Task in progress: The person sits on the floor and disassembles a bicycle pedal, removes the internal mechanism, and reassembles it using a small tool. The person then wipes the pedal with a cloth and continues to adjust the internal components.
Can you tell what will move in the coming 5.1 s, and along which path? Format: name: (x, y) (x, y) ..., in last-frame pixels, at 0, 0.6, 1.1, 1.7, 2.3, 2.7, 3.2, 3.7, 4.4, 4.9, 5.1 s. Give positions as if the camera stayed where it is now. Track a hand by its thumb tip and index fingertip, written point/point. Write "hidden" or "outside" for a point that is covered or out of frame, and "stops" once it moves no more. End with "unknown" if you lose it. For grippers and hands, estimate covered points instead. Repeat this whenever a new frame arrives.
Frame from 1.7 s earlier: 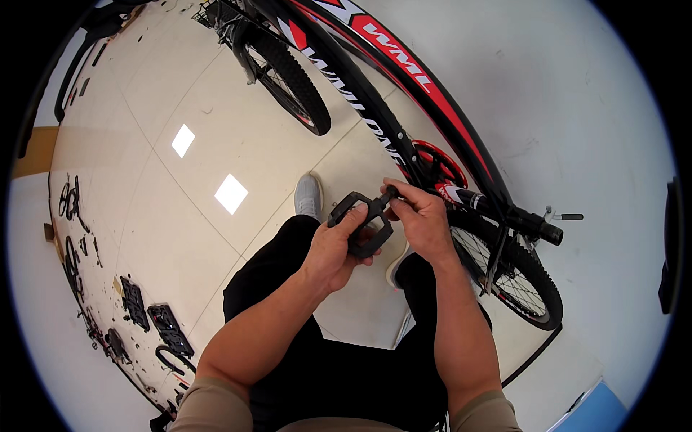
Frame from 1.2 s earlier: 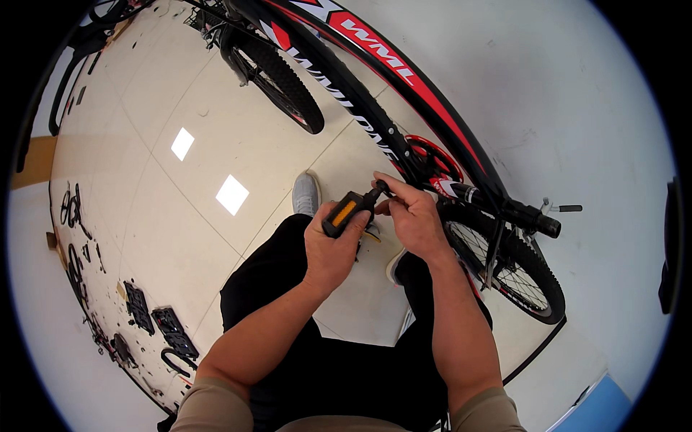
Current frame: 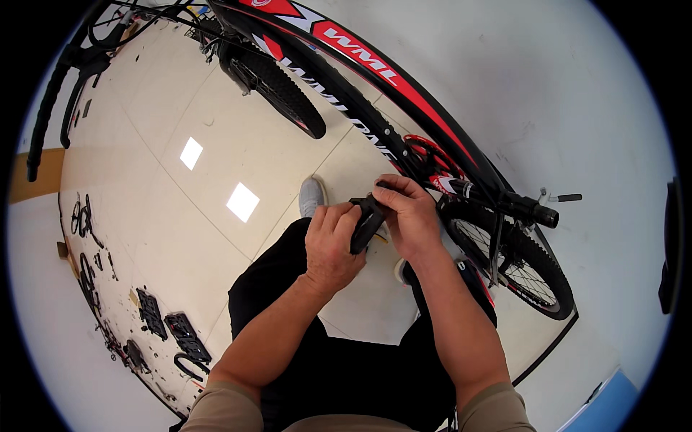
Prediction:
black bicycle pedal: (368, 221) (358, 221) (357, 221) (351, 215) (353, 219) (355, 224) (358, 222) (352, 218) (360, 226) stops
left hand: (359, 231)/(359, 207) (320, 229)/(341, 245) (340, 238)/(348, 242) (339, 243)/(330, 228) (343, 246)/(335, 226) (345, 249)/(339, 227) (330, 226)/(350, 238) (344, 234)/(344, 228) (349, 249)/(345, 224) (337, 234)/(360, 247) (340, 235)/(355, 242)
right hand: (380, 189)/(382, 178) (382, 189)/(385, 179) (390, 186)/(380, 178) (389, 184)/(381, 177) (375, 193)/(379, 202) (374, 193)/(378, 199) (378, 192)/(378, 199) (379, 194)/(376, 196) (378, 192)/(376, 198) (385, 191)/(372, 191) (385, 190)/(370, 190)

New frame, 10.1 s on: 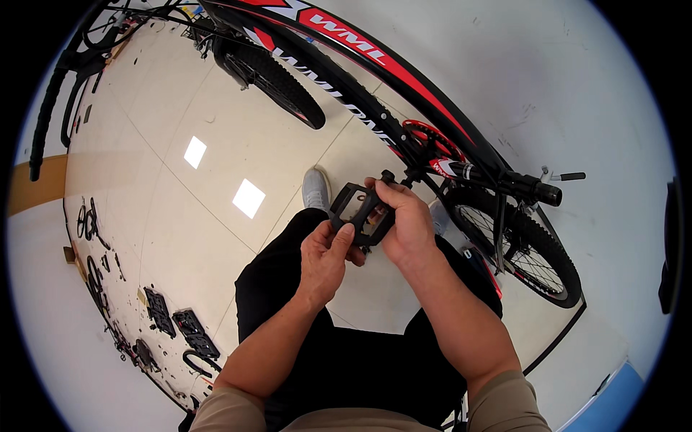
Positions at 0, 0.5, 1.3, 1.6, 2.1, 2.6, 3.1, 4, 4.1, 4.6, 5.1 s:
black bicycle pedal: (362, 214) (362, 214) (362, 214) (361, 212) (363, 212) (363, 212) (364, 213) (362, 213) (359, 214) (343, 210) (322, 194)
black crank arm: (396, 181) (397, 181) (396, 181) (395, 181) (395, 180) (395, 181) (396, 181) (394, 182) (392, 180) (368, 167) (362, 162)
left hand: (350, 225)/(356, 232) (350, 224)/(356, 230) (350, 225)/(356, 232) (349, 223)/(355, 230) (349, 224)/(355, 231) (350, 224)/(356, 231) (350, 224)/(357, 233) (346, 223)/(355, 225) (346, 222)/(356, 221) (329, 218)/(340, 218) (310, 205)/(313, 202)
right hand: (384, 181)/(375, 180) (386, 179)/(378, 179) (384, 180)/(375, 179) (387, 179)/(375, 176) (387, 179)/(377, 178) (385, 179)/(375, 179) (389, 182)/(374, 177) (406, 193)/(402, 176) (403, 187)/(396, 168) (395, 180)/(387, 162) (370, 174)/(365, 143)

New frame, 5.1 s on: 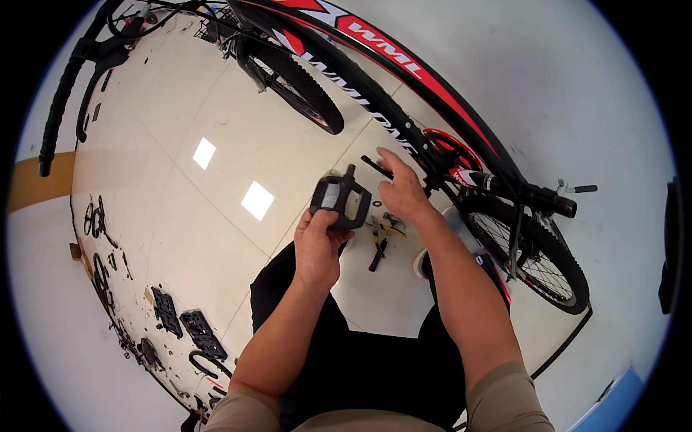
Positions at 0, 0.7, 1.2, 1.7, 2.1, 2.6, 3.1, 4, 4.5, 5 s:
black bicycle pedal: (342, 201) (395, 234) (406, 233) (419, 232) (425, 236) (430, 238) stops
black crank arm: (379, 170) (433, 200) stops
left hand: (330, 212)/(333, 209) (375, 242)/(383, 234) (389, 239)/(399, 233) (410, 234)/(413, 233) (413, 237)/(419, 239) (423, 241)/(422, 238) (424, 243)/(420, 234) stops
right hand: (388, 182)/(382, 151) (431, 209)/(419, 192) (442, 215)/(430, 193) (447, 226)/(441, 196) (449, 226)/(444, 197) (459, 214)/(450, 202) (456, 213)/(438, 209) (453, 211)/(440, 210) stops

